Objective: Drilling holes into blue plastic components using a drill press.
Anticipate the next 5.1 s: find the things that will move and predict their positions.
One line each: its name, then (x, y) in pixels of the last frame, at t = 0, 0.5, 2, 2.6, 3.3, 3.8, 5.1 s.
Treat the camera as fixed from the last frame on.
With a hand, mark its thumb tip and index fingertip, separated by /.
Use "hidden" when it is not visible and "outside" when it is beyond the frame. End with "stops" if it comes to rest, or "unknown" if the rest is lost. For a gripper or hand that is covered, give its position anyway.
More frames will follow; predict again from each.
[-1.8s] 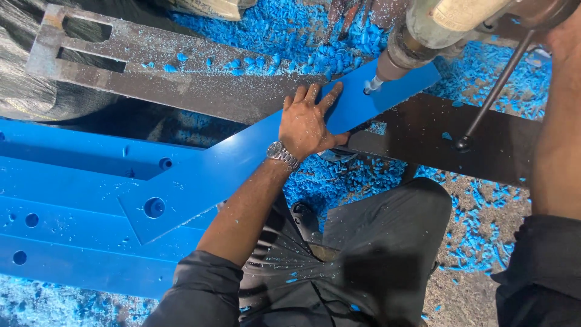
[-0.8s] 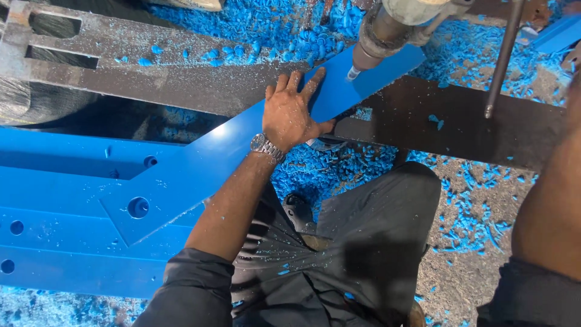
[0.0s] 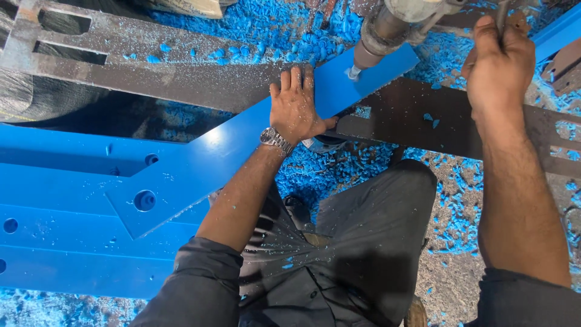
right hand: (485, 22)/(474, 44) (488, 26)/(480, 35) (487, 34)/(476, 43) (491, 35)/(478, 44) (489, 30)/(477, 37) (484, 25)/(472, 46) (481, 30)/(472, 49)

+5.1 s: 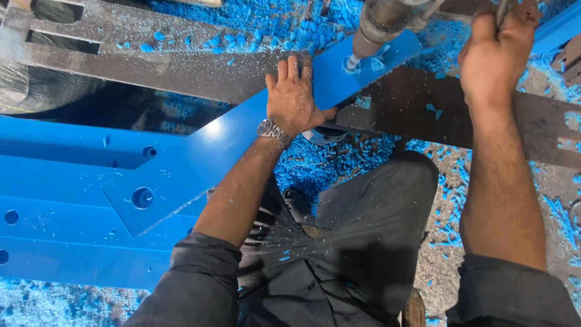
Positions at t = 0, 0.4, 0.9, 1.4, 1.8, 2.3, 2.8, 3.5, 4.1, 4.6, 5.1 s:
drill press feed handle: (501, 15) (489, 15) (494, 18) (488, 22) (493, 23) (489, 25) (494, 24) (493, 25) (492, 21) (499, 30) (495, 15)
right hand: (480, 17)/(471, 37) (477, 9)/(462, 25) (477, 20)/(464, 39) (480, 11)/(464, 32) (480, 23)/(465, 44) (481, 15)/(467, 29) (479, 23)/(466, 34) (484, 17)/(468, 37) (483, 10)/(473, 10) (489, 24)/(471, 45) (488, 5)/(479, 5)

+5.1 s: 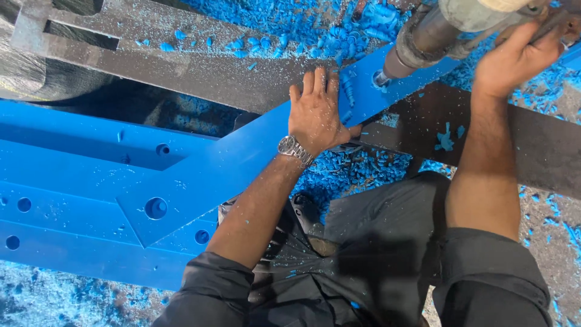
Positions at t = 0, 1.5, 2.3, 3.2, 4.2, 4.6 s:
drill press feed handle: (545, 27) (539, 34) (539, 34) (521, 36) (524, 24) (530, 23)
right hand: (539, 16)/(528, 14) (525, 21)/(504, 47) (521, 24)/(505, 47) (517, 28)/(503, 38) (522, 17)/(518, 15) (523, 16)/(515, 15)

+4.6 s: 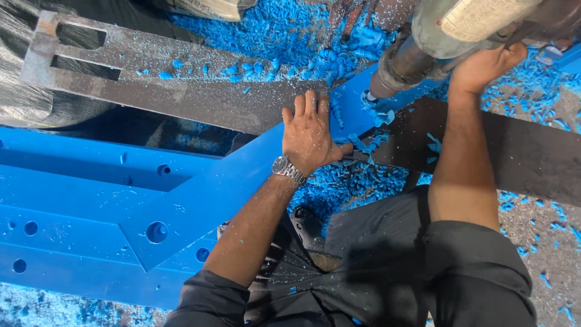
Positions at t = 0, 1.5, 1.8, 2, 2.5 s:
drill press feed handle: (517, 36) hidden (508, 65) stops
left hand: (349, 151)/(321, 93) (353, 151)/(327, 92) (353, 152)/(328, 93) (352, 152)/(328, 97) (352, 179)/(351, 115)

